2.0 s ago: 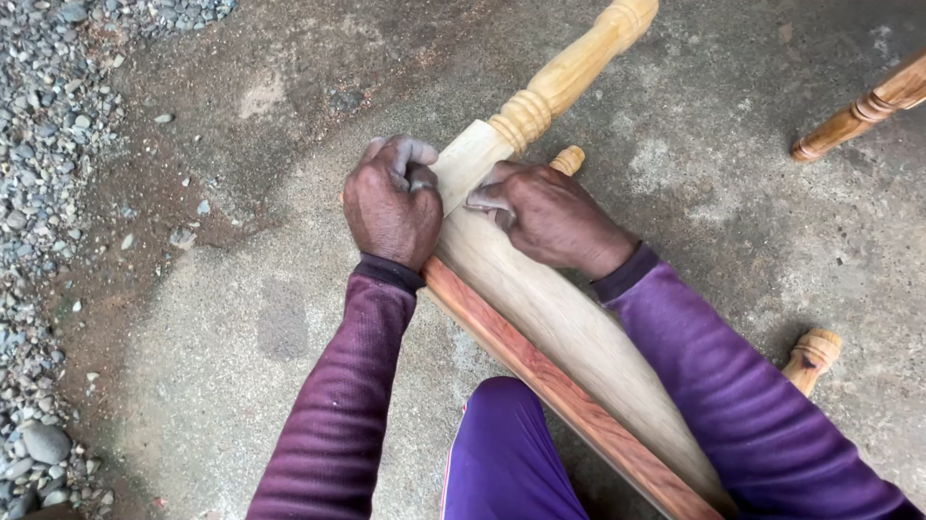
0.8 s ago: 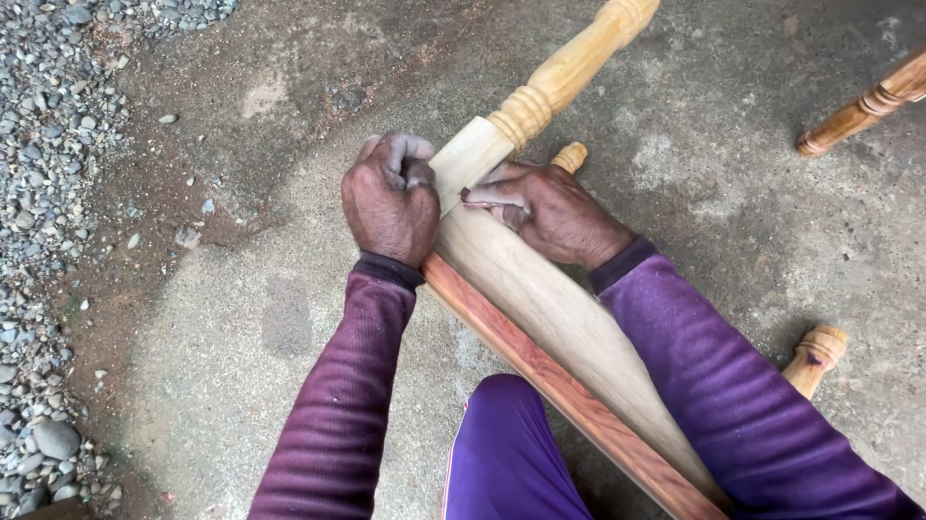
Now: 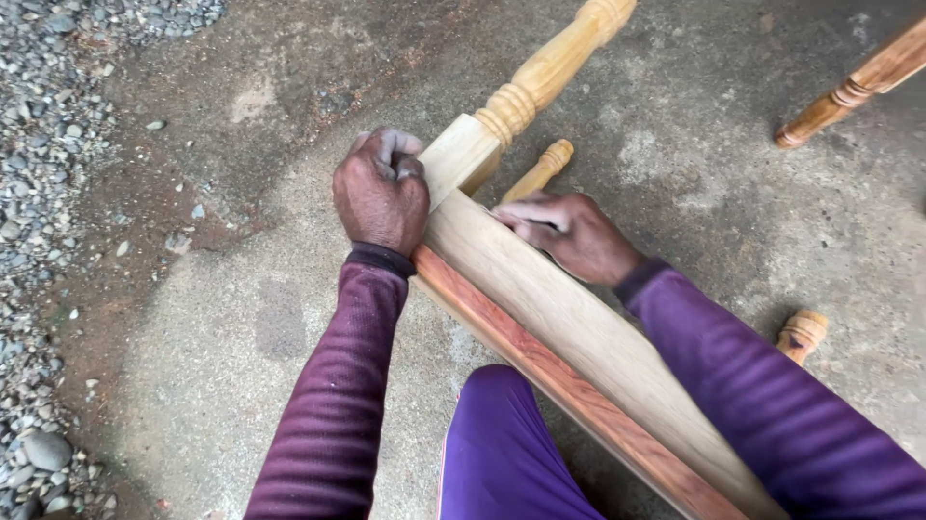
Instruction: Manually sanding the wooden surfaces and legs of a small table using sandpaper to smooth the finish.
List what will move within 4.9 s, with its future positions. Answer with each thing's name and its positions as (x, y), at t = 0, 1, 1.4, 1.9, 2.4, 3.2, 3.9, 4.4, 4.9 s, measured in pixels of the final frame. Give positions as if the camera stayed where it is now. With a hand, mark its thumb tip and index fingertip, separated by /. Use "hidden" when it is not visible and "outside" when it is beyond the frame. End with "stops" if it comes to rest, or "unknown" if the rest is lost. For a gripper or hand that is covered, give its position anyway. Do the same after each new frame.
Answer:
folded reddish sandpaper: (503, 218) (650, 333) (595, 288) (633, 308) (710, 364) (558, 279) (604, 305) (640, 329) (664, 347)
left hand: (402, 166)/(413, 154) (409, 167)/(425, 154) (432, 172)/(442, 165) (364, 147)/(373, 134) (436, 239)/(381, 233) (464, 274)/(433, 267) (470, 284)/(445, 280) (473, 282)/(450, 284) (476, 282)/(457, 290)
right hand: (513, 234)/(495, 217) (671, 367)/(643, 328) (621, 322)/(594, 283) (653, 341)/(629, 302) (736, 403)/(713, 365) (580, 294)/(549, 265) (621, 322)/(596, 297) (655, 349)/(631, 326) (686, 374)/(656, 341)

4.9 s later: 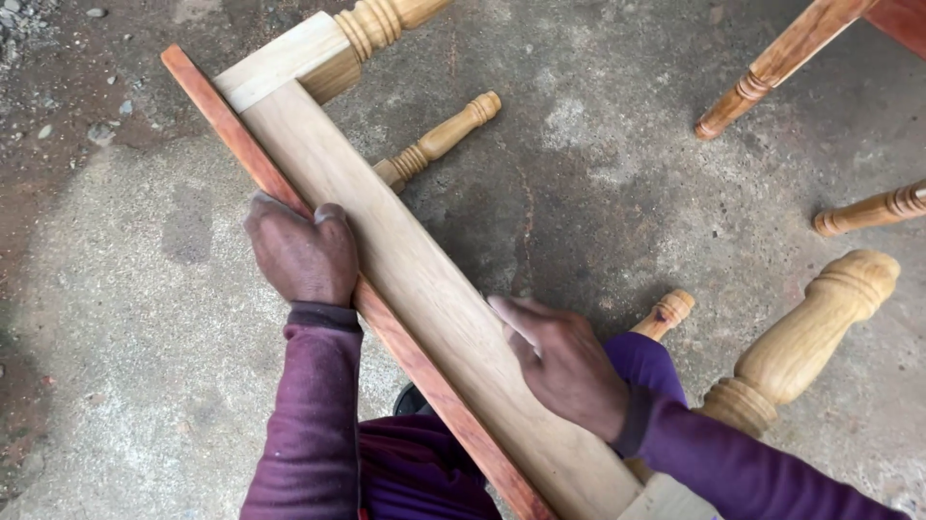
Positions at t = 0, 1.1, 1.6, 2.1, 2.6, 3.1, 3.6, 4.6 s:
folded reddish sandpaper: (496, 309) (542, 359) (553, 372) (558, 375) (505, 320) (455, 267) (369, 151) (364, 139)
left hand: (322, 212)/(298, 215) (323, 205)/(289, 205) (326, 205)/(285, 203) (326, 203)/(280, 202) (329, 201)/(291, 203) (334, 199)/(291, 201) (335, 200)/(291, 200) (324, 202)/(259, 184)
right hand: (509, 338)/(491, 303) (556, 396)/(543, 351) (565, 408)/(551, 362) (568, 413)/(556, 366) (527, 359)/(514, 321) (473, 297)/(455, 255) (370, 159)/(370, 146) (367, 155)/(360, 127)

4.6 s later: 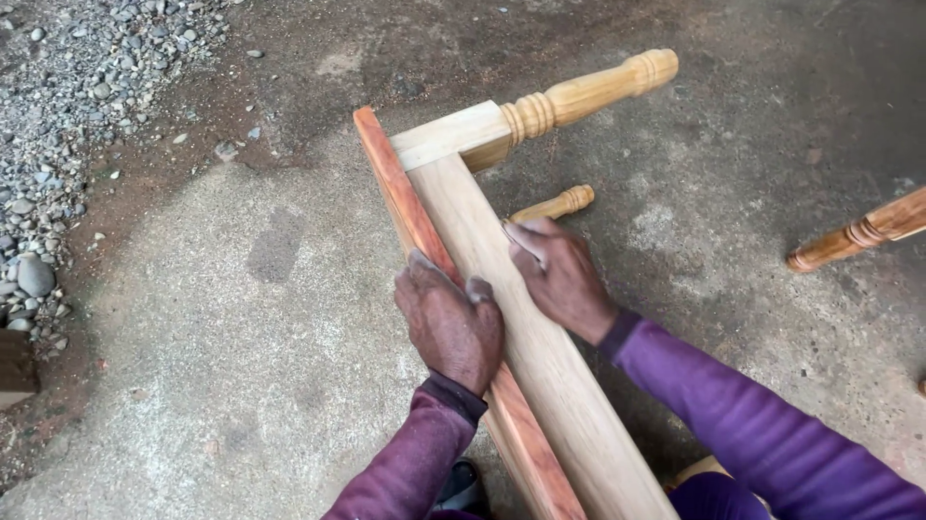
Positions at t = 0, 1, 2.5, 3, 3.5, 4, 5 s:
folded reddish sandpaper: (511, 233) (513, 238) (603, 378) (616, 409) (641, 468) (656, 490) (558, 336)
left hand: (470, 285)/(414, 255) (478, 287)/(432, 264) (473, 284)/(447, 274) (471, 284)/(445, 277) (473, 286)/(449, 275) (471, 283)/(443, 267) (473, 283)/(452, 275)
right hand: (512, 247)/(508, 221) (514, 262)/(510, 236) (603, 399)/(594, 367) (628, 454)/(620, 411) (634, 488)/(633, 440) (650, 515)/(655, 436) (565, 350)/(564, 302)

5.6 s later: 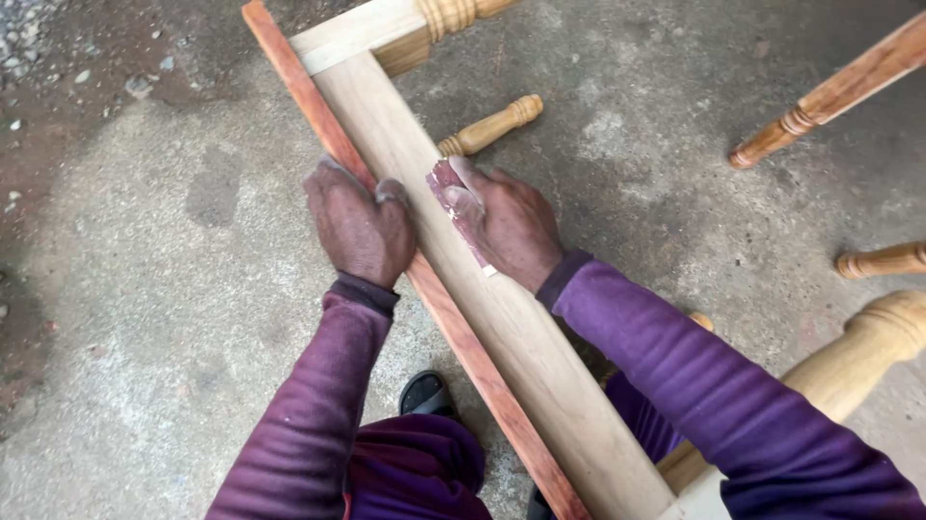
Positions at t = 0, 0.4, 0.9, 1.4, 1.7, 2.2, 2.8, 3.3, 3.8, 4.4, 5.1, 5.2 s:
folded reddish sandpaper: (451, 191) (569, 352) (618, 407) (588, 362) (535, 291) (601, 380) (617, 399) (616, 382) (638, 413) (620, 407) (609, 400) (613, 407)
left hand: (384, 185)/(351, 175) (379, 184)/(334, 162) (382, 188)/(351, 179) (380, 192)/(351, 184) (382, 192)/(347, 178) (383, 191)/(345, 177) (429, 214)/(400, 172) (427, 224)/(430, 196) (423, 230)/(429, 202) (435, 213)/(433, 194) stops
right hand: (457, 198)/(459, 169) (567, 340)/(553, 304) (614, 385)/(587, 357) (584, 348)/(569, 337) (540, 273)/(515, 263) (602, 370)/(583, 338) (619, 397)/(596, 365) (628, 385)/(602, 375) (646, 412)/(624, 403) (619, 414)/(617, 395) (612, 411)/(610, 387) (627, 418)/(619, 393)

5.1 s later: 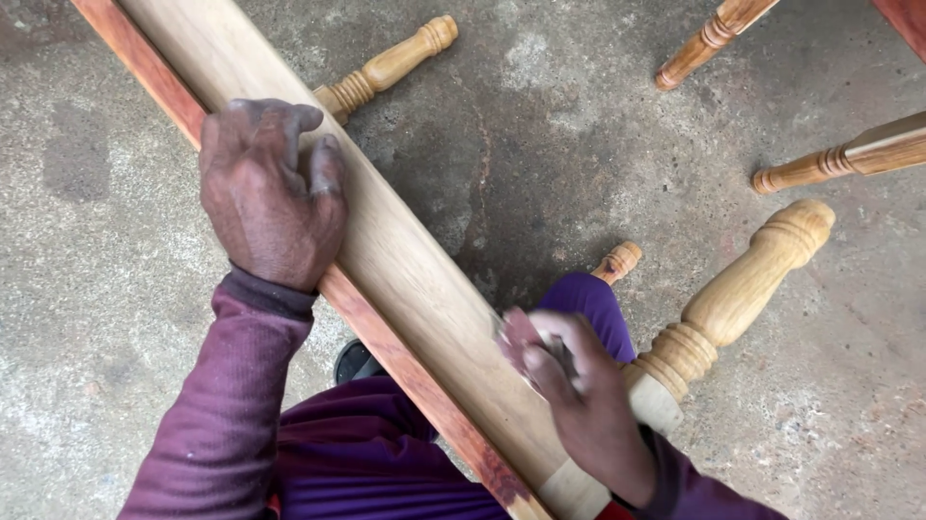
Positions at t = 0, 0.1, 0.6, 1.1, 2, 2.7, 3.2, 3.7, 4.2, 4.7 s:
folded reddish sandpaper: (521, 339) (522, 346) (516, 330) (512, 331) (359, 157) (303, 89) (358, 145) (379, 168) (329, 109) (294, 55)
left hand: (311, 148)/(310, 135) (311, 149)/(310, 135) (321, 140)/(312, 123) (319, 135)/(308, 120) (266, 133)/(266, 107) (259, 138)/(261, 106) (272, 143)/(268, 113) (274, 141)/(270, 115) stops
right hand: (523, 350)/(522, 327) (533, 356)/(528, 331) (524, 340)/(516, 317) (512, 317)/(487, 303) (358, 154)/(347, 138) (288, 75)/(300, 99) (310, 79)/(313, 94) (328, 98)/(375, 116) (327, 96)/(368, 149) (286, 37)/(314, 66)

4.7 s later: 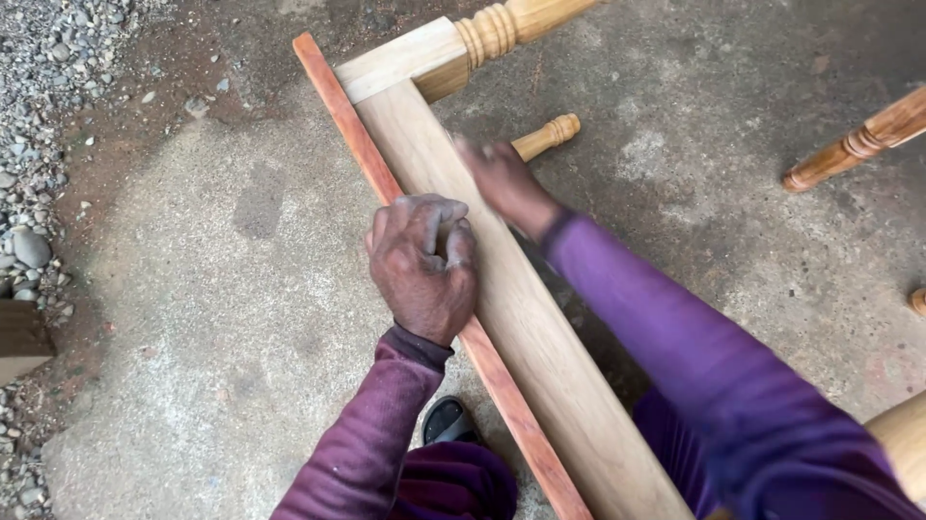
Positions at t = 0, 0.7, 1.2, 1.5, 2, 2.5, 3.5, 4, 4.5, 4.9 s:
folded reddish sandpaper: (463, 152) (491, 196) (465, 150) (517, 241) (510, 225) (505, 222) (459, 153) (483, 192) (499, 221) (443, 122)
right hand: (461, 138)/(478, 160) (495, 182)/(520, 227) (460, 128)/(479, 148) (501, 203)/(527, 244) (489, 181)/(479, 186) (493, 188)/(488, 176) (449, 120)/(444, 125) (470, 158)/(462, 169) (481, 173)/(482, 206) (442, 94)/(444, 126)

